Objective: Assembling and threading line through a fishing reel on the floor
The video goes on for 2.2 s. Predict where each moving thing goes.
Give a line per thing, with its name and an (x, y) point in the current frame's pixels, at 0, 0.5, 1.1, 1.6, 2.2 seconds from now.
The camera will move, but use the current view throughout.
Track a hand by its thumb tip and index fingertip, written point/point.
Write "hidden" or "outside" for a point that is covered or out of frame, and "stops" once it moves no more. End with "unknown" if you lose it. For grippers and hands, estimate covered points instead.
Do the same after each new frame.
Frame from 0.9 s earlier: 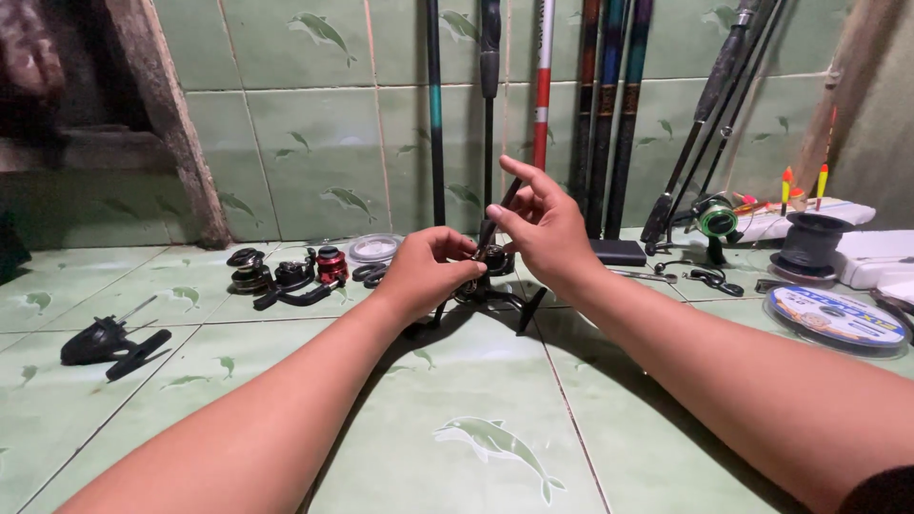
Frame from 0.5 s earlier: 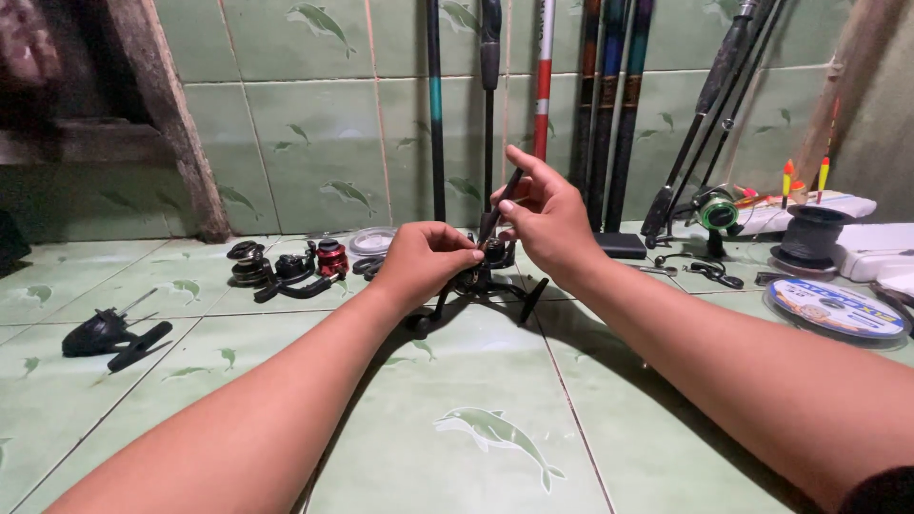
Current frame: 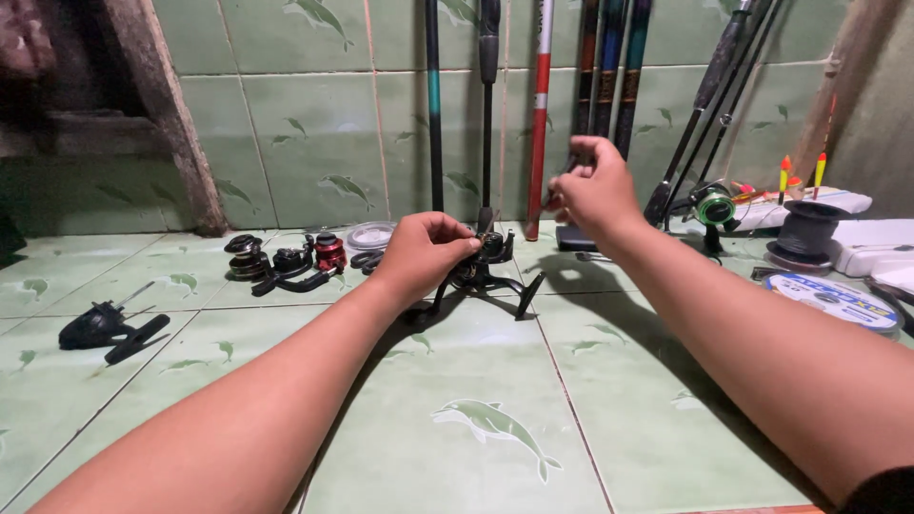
slim black screwdriver: (561, 183) (570, 268) (571, 269) (572, 269) hidden
left hand: (473, 250)/(473, 238) (464, 235)/(468, 220) (488, 218)/(482, 204) (494, 216)/(496, 202) (474, 233)/(477, 222)
right hand: (557, 183)/(573, 142) (550, 256)/(548, 231) (490, 221)/(491, 225) (500, 210)/(500, 210) (503, 240)/(502, 241)

